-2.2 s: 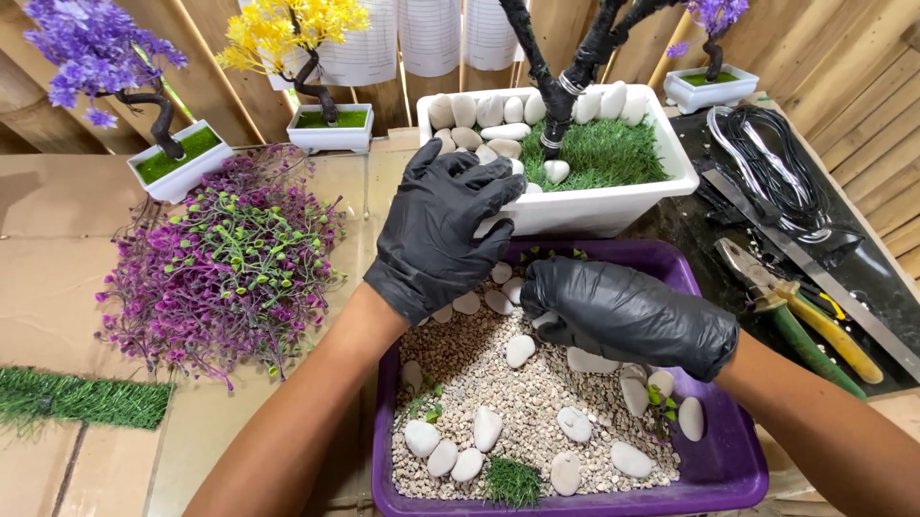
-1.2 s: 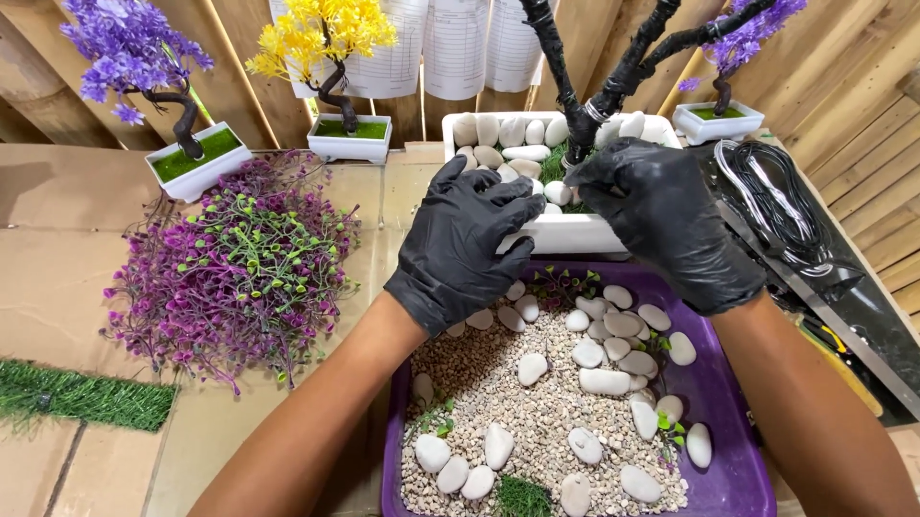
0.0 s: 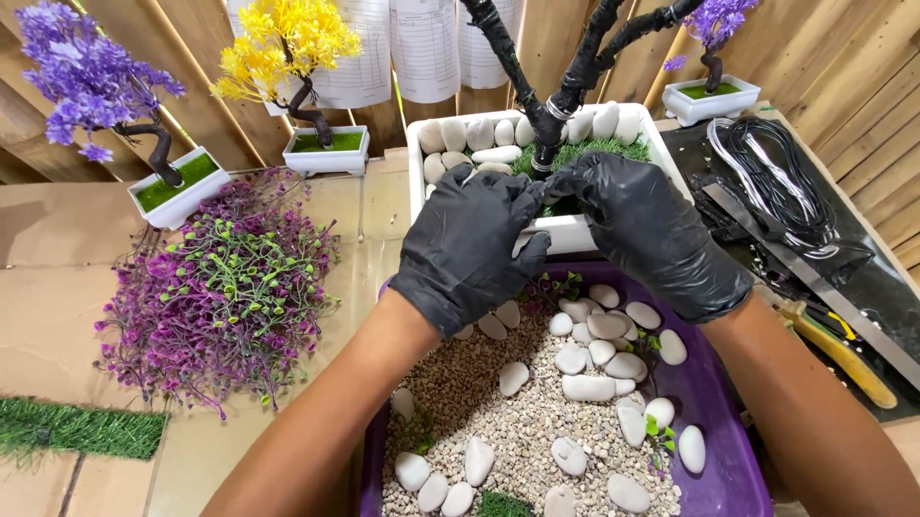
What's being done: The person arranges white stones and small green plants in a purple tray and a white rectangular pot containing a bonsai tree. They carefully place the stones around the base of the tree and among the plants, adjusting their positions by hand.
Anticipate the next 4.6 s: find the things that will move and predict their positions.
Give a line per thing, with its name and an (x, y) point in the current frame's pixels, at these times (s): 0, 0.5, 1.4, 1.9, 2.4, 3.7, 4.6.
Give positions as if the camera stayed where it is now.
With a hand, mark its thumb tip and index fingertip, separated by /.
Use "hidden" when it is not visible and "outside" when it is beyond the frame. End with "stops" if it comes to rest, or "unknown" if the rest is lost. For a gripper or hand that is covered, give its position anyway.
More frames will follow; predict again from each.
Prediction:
left hand: (551, 238)/(550, 179) (562, 239)/(547, 166) (572, 254)/(558, 154) (555, 253)/(551, 170) (565, 237)/(536, 170) (567, 236)/(530, 199) (570, 193)/(557, 164)
right hand: (586, 204)/(567, 193) (586, 181)/(566, 165) (592, 188)/(569, 171) (596, 192)/(580, 177) (600, 177)/(584, 161) (595, 170)/(594, 153) (620, 283)/(627, 329)

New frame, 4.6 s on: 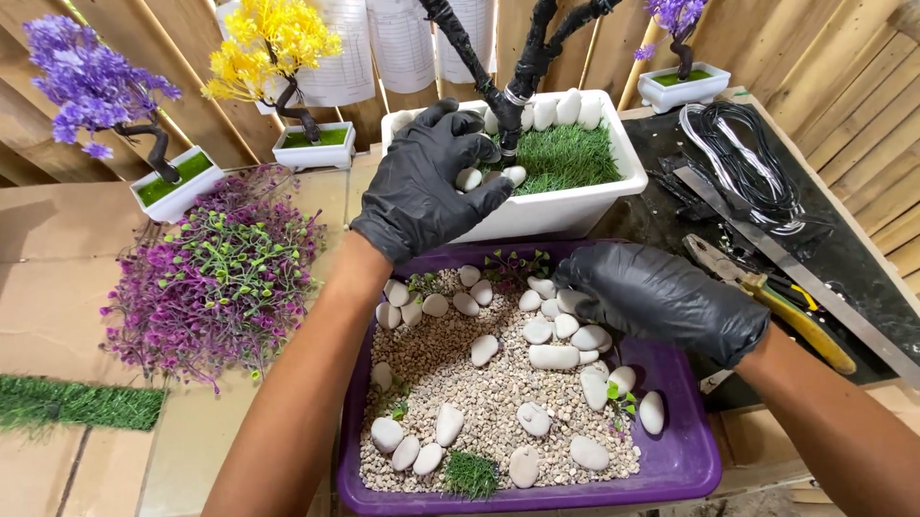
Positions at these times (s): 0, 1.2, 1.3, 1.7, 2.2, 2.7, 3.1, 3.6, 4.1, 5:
tapered white stone: (448, 424) (448, 424) (448, 424) (448, 424) (448, 424) (457, 443) (468, 383) (467, 373) hidden hidden
left hand: (516, 172)/(506, 147) (399, 310)/(380, 302) (396, 329)/(380, 310) (388, 311)/(375, 309) (382, 369)/(370, 339) (388, 389)/(382, 365) (393, 371)/(389, 353) (401, 360)/(406, 335) (357, 351)/(362, 339) (386, 461)/(376, 464)
right hand: (571, 256)/(580, 299) (444, 329)/(454, 307) (437, 324)/(440, 300) (454, 318)/(452, 307) (486, 355)/(479, 336) (422, 439)/(436, 424) (470, 396)/(475, 399) (470, 384)/(458, 374) (367, 434)/(382, 416) (469, 418)/(462, 428)

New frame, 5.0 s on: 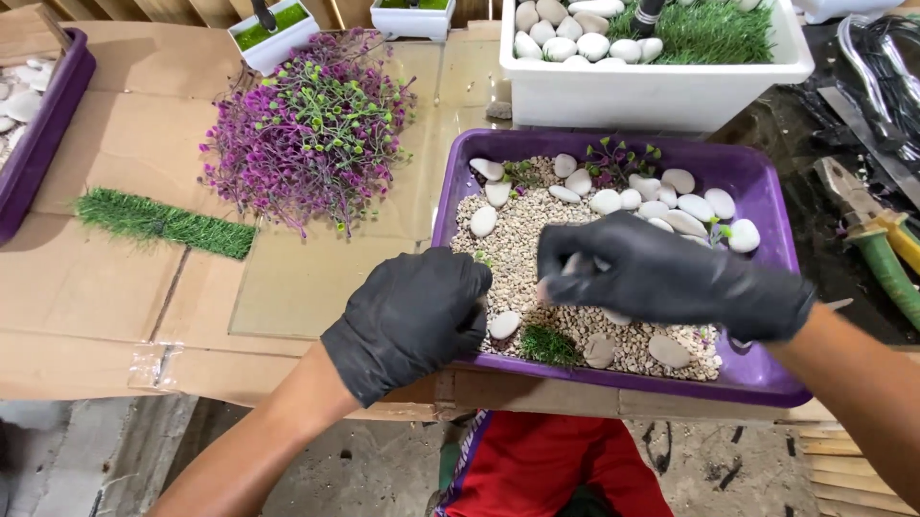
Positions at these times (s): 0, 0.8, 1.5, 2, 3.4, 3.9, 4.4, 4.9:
small green artificial grass tuft: (548, 345) (548, 345) (548, 345) (519, 278) (537, 229) stops
oval white stone: (503, 325) (481, 248) hidden hidden hidden hidden hidden hidden
round flat beige stone: (598, 350) (598, 350) (598, 350) (598, 350) (598, 350) (598, 350) (535, 316) (545, 323)
speckled white oval stone: (616, 307) (616, 307) (616, 307) hidden (590, 309) (572, 308) hidden hidden
handful of white pebbles: (572, 273) (617, 219) (615, 197) hidden hidden hidden (686, 290) (786, 260)
left hand: (466, 319)/(458, 317) (478, 237)/(507, 224) (546, 235)/(552, 195) (512, 278)/(510, 275) (572, 315)/(586, 310) (571, 306)/(555, 309) (540, 295)/(530, 305) (583, 333)/(566, 327)
right hand: (560, 287)/(552, 296) (622, 214)/(578, 213) (620, 187)/(593, 166) (573, 304)/(606, 334) (663, 294)/(655, 286) (627, 342)/(590, 307) (672, 308)/(638, 278) (738, 268)/(743, 242)

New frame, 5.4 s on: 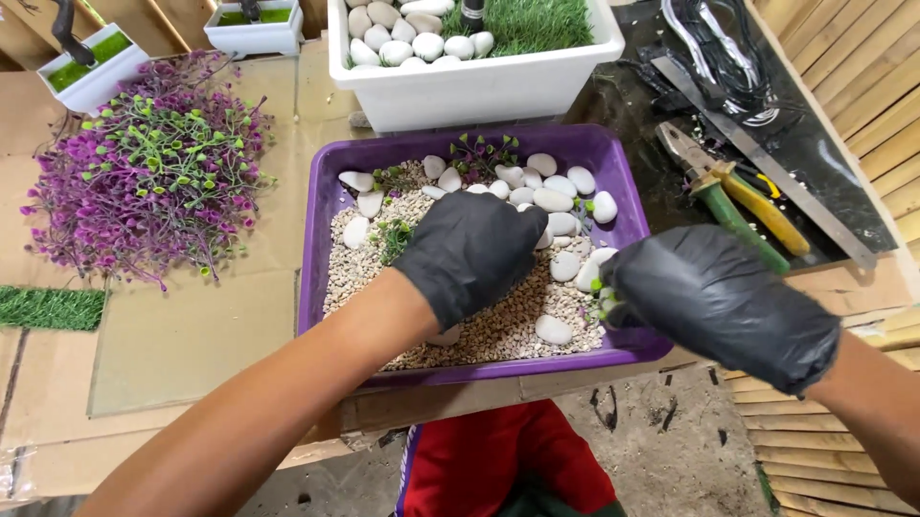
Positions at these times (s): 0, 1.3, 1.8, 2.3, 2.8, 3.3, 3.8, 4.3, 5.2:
smooth oblong white stone: (612, 306) (653, 205) hidden hidden hidden hidden hidden hidden hidden
egg-shaped white stone: (604, 258) (604, 258) (603, 255) (649, 212) (706, 160) hidden hidden hidden hidden
bright white oval stone: (604, 207) (604, 207) (604, 207) (604, 207) (604, 207) (604, 207) (604, 207) (604, 207) (613, 179)
handful of white pebbles: hidden (649, 188) (674, 181) (699, 175) (723, 169) (601, 212) (634, 157) (651, 173) (637, 171)
left hand: (524, 243)/(513, 248) (540, 305)/(527, 286) (517, 227)/(536, 223) (553, 233)/(556, 223) (508, 263)/(498, 259) (531, 288)/(477, 294) (575, 223)/(568, 216) (526, 177)/(546, 176) (555, 201)/(544, 197)
right hand: (628, 281)/(617, 307) (640, 183)/(641, 172) (602, 229)/(632, 276) (595, 211)/(619, 278) (712, 176)/(686, 150) (600, 208)/(595, 219) (600, 154)/(600, 152) (614, 175)/(614, 176) (578, 249)/(588, 240)

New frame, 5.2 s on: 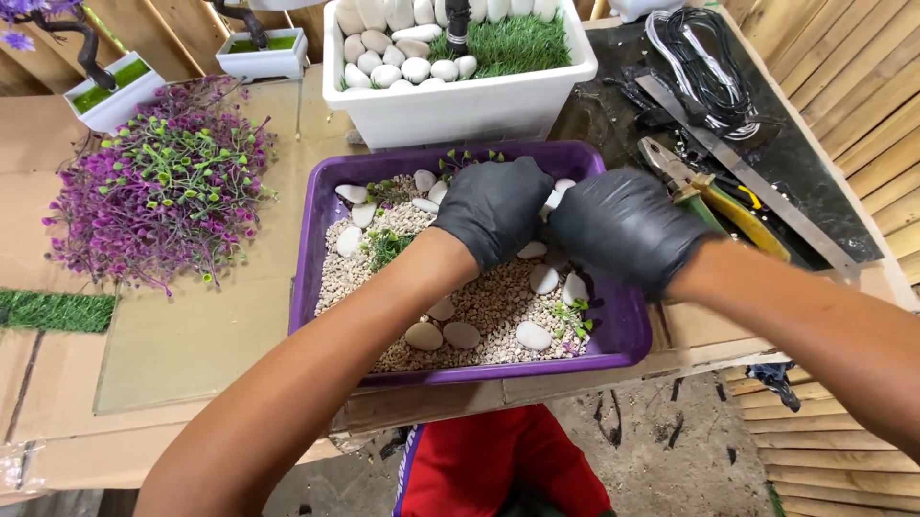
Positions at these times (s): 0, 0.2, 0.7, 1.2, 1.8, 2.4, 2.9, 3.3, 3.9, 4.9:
bright white oval stone: (595, 187) (597, 181) (592, 103) hidden hidden hidden hidden (598, 98) (585, 105) (602, 102)
handful of white pebbles: (617, 179) (614, 179) (615, 117) (585, 143) (584, 154) (594, 142) (604, 131) (614, 125) (600, 127) (616, 123)
left hand: (541, 209)/(531, 205) (494, 246)/(471, 256) (493, 222)/(478, 212) (443, 265)/(423, 273) (437, 297)/(432, 287) (498, 193)/(496, 189) (463, 182)/(472, 178) (446, 190)/(425, 209) (395, 177)/(409, 184) (495, 208)/(497, 199)
right hand: (563, 255)/(574, 246) (595, 206)/(588, 194) (603, 104)/(589, 97) (567, 116)/(570, 126) (546, 158)/(552, 155) (500, 187)/(509, 208) (589, 147)/(566, 116) (603, 108)/(582, 94) (582, 104)/(571, 105) (595, 101)/(585, 101)

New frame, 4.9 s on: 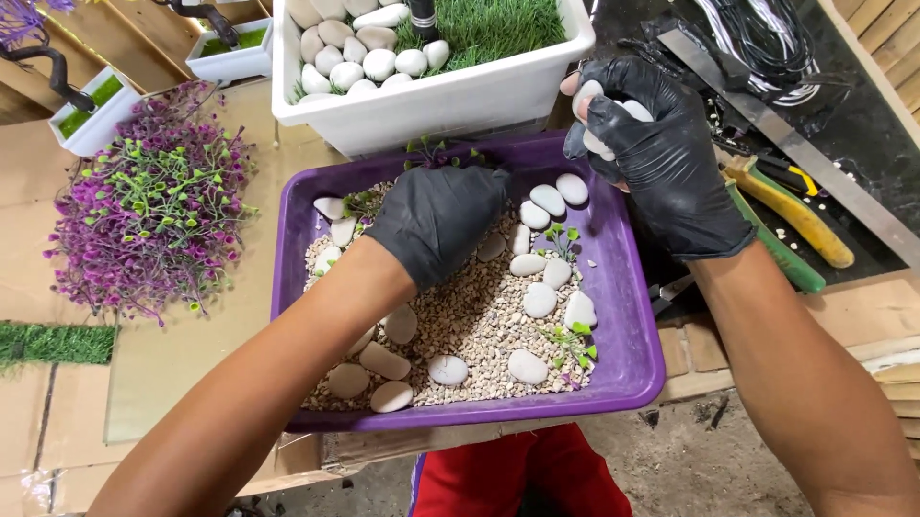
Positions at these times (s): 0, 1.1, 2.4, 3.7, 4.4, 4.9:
left hand: (485, 217)/(485, 207) (424, 207)/(426, 210) (425, 214)/(427, 211) (498, 193)/(526, 189) (433, 236)/(453, 234) (492, 192)/(483, 193)

